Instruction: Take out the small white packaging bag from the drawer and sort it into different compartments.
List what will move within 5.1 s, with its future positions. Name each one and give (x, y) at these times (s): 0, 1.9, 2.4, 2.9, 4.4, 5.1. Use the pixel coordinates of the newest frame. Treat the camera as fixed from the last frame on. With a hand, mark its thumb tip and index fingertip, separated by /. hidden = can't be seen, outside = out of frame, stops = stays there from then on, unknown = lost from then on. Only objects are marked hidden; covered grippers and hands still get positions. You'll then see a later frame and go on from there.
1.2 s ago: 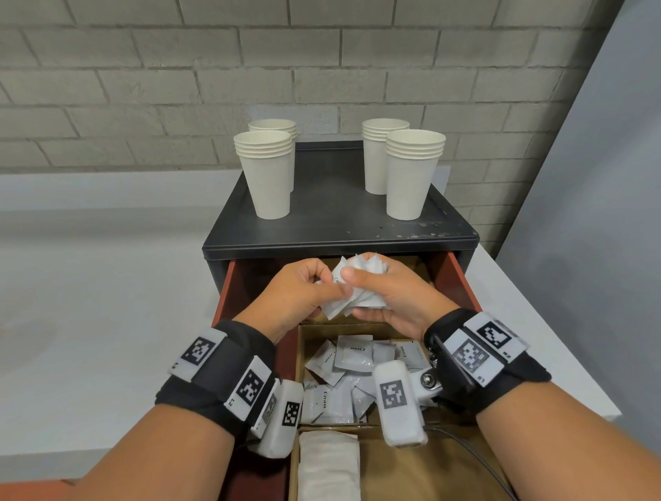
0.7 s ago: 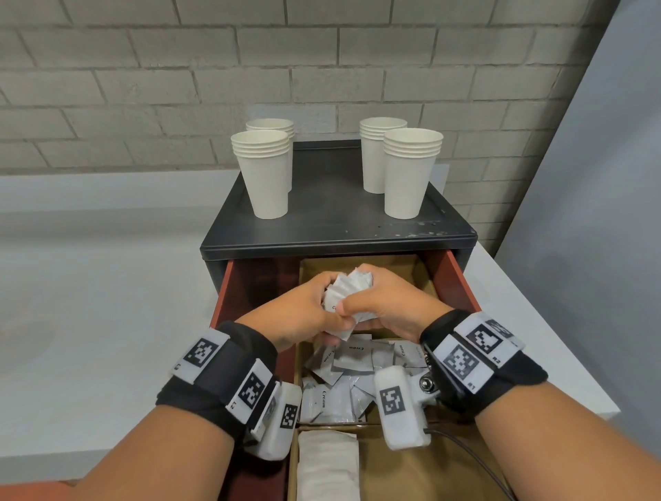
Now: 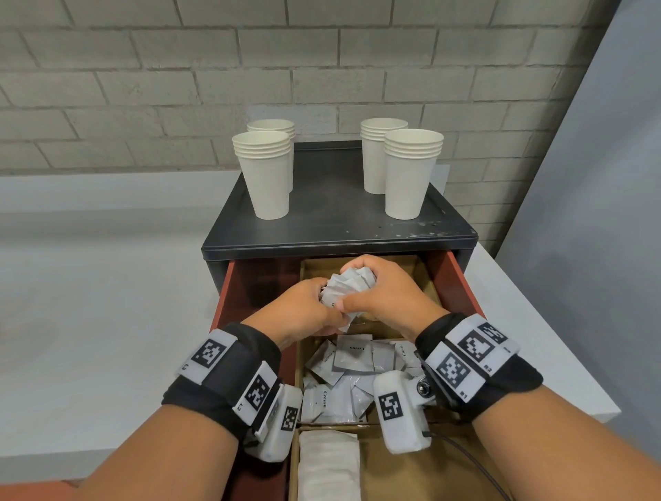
bunch of small white packets: (347, 288) (333, 283) (307, 282) (309, 273) (308, 287) (308, 287)
left hand: (352, 321)/(355, 297) (331, 312)/(337, 282) unknown
right hand: (330, 305)/(337, 272) (329, 301)/(326, 277) (322, 300)/(322, 277) (326, 295)/(334, 295) (328, 377)/(311, 382) (351, 299)/(346, 282)

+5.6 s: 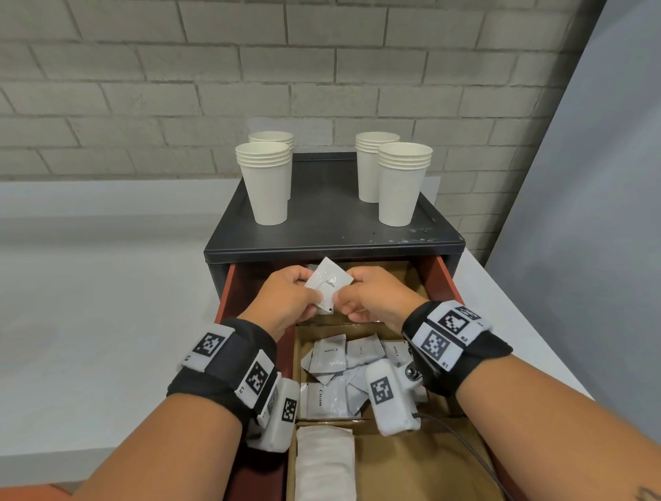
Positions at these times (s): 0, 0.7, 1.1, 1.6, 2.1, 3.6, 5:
small white packet: (327, 283) (312, 267) (319, 284) (314, 298) (315, 296) (320, 306) (320, 306)
few small white packets: (392, 295) (392, 295) (392, 295) (392, 295) (392, 295) hidden (368, 293)
left hand: (322, 296)/(324, 278) (311, 261)/(322, 277) (304, 286)/(308, 298) (311, 309)/(308, 305) (314, 314)/(303, 295) (320, 308)/(309, 312) (305, 298)/(299, 301)
right hand: (332, 299)/(329, 287) (331, 273)/(322, 273) (322, 297)/(325, 293) (331, 301)/(331, 298) (316, 316)/(327, 305) (378, 327)/(384, 318) (361, 289)/(356, 269)

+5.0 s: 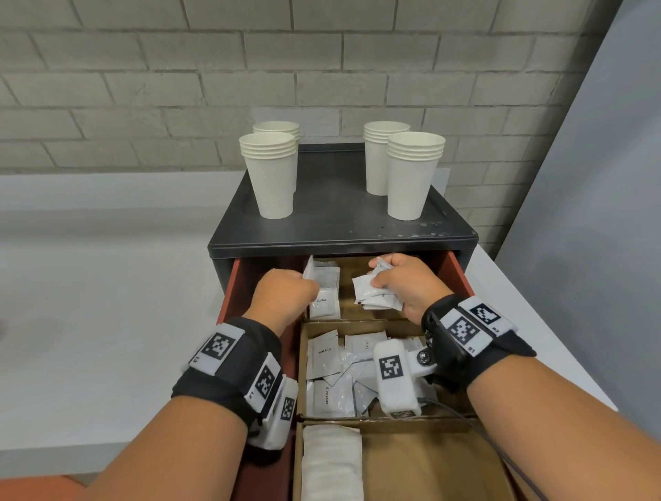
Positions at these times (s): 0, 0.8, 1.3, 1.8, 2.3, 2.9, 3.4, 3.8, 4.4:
few small white packets: (376, 289) (368, 288) (347, 285) (328, 281) (312, 283) (316, 286) (322, 311) (325, 310) (307, 291)
small white packet: hidden hidden hidden (363, 270) (337, 304) hidden hidden hidden hidden
small white packet: hidden hidden hidden hidden hidden hidden (355, 282) (348, 284) (331, 297)
left hand: (312, 294)/(306, 297) (316, 276)/(321, 277) (339, 291)/(343, 274) (322, 279)/(319, 264) (306, 278)/(305, 266) (311, 283)/(309, 271) (311, 297)/(315, 288) (320, 285)/(331, 288) (291, 290)/(292, 262)
right hand: (369, 285)/(364, 265) (361, 283)/(357, 263) (358, 266)/(349, 263) (367, 268)/(362, 264) (351, 301)/(338, 282) (352, 290)/(346, 287) (354, 275)/(361, 281) (355, 283)/(343, 281) (338, 308)/(329, 308)

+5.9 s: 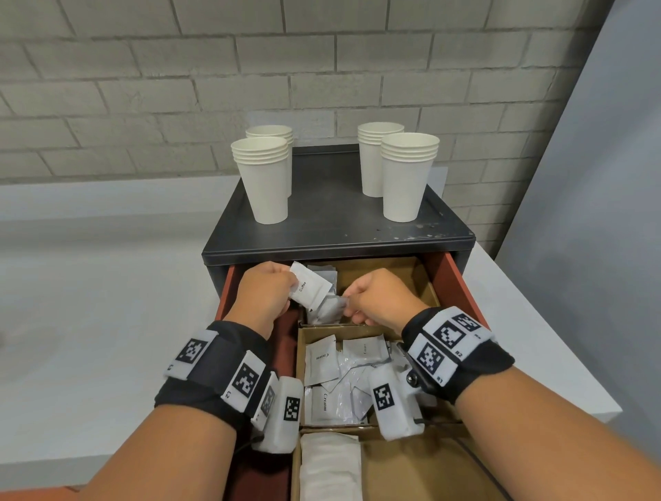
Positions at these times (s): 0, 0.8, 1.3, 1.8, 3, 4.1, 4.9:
few small white packets: (309, 285) (326, 296) (326, 307) stops
loose pile of white packets: (345, 379) (345, 379) (345, 379) (345, 379) (345, 379) (338, 406) (381, 398)
left hand: (290, 282)/(297, 277) (317, 293)/(327, 291) (314, 304)/(324, 303) (317, 316)/(291, 279) (296, 300)/(298, 301) (310, 319)/(308, 312) (302, 323)/(310, 316)
right hand: (349, 300)/(339, 305) (334, 303)/(334, 315) (339, 304)/(325, 296) (318, 328)/(330, 311) (311, 305)/(324, 303) (355, 408)/(330, 377) (390, 401)/(391, 391)

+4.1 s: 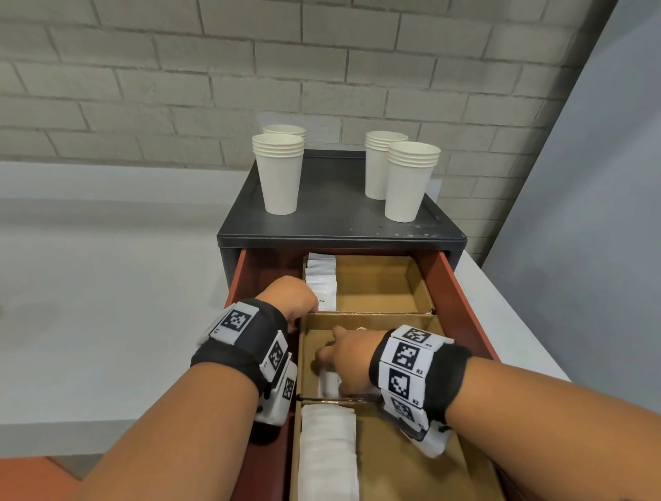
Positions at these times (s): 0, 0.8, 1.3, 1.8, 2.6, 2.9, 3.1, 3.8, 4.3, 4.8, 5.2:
loose pile of white packets: (336, 384) (375, 379) (391, 362) stops
handful of small white packets: hidden hidden (390, 312) (384, 285) (405, 295) (385, 310) (392, 295) (367, 291) (334, 286) (325, 295) (327, 295)
left hand: (312, 305)/(310, 301) (304, 309)/(311, 305) (336, 296)/(329, 296) (382, 276)/(392, 277) (378, 302)/(371, 281) (357, 323)/(362, 300) (358, 324)/(386, 297) (361, 314)/(373, 281) (346, 294)/(349, 277) (342, 295)/(344, 282) (344, 275)/(347, 283)
right hand: (351, 388)/(327, 361) (384, 382)/(384, 375) (398, 330)/(393, 322) (374, 297)/(367, 282) (433, 318)/(426, 288) (404, 328)/(405, 304) (403, 304)/(396, 285) (392, 283)/(373, 262) (362, 289)/(361, 281) (386, 377)/(372, 365) (367, 290)/(364, 300)

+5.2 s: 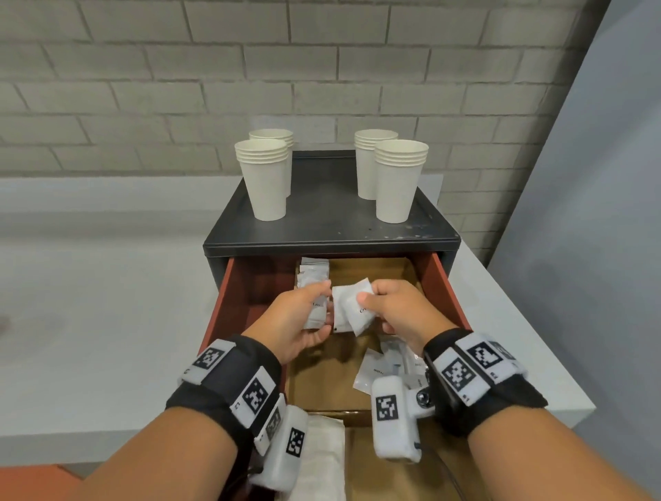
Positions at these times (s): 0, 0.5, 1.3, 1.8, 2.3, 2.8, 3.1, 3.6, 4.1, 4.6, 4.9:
handful of small white packets: (314, 302) (318, 288) (315, 291) (301, 292) (323, 298) (287, 282) (279, 284) (271, 278) (294, 281) (310, 283) (307, 283)
couple of small white packets: (353, 306) (356, 294) (344, 294) (353, 292) (342, 281) (365, 277) (338, 289) (315, 296) hidden hidden hidden
left hand: (331, 281)/(334, 289) (338, 278)/(336, 276) (332, 277)/(334, 280) (314, 267)/(319, 281) (325, 261)/(348, 275) (306, 287)/(291, 273) (293, 281)/(277, 274) (286, 277)/(272, 271) (306, 283)/(299, 273) (329, 280)/(329, 279) (332, 294)/(324, 279)
right hand: (355, 296)/(352, 306) (356, 278)/(348, 275) (336, 290)/(344, 300) (357, 290)/(363, 300) (352, 260)/(351, 268) (378, 271)/(376, 276) (342, 281)/(343, 288) (335, 300)/(327, 300) (323, 275)/(316, 271) (362, 351)/(356, 347) (388, 387)/(357, 354)

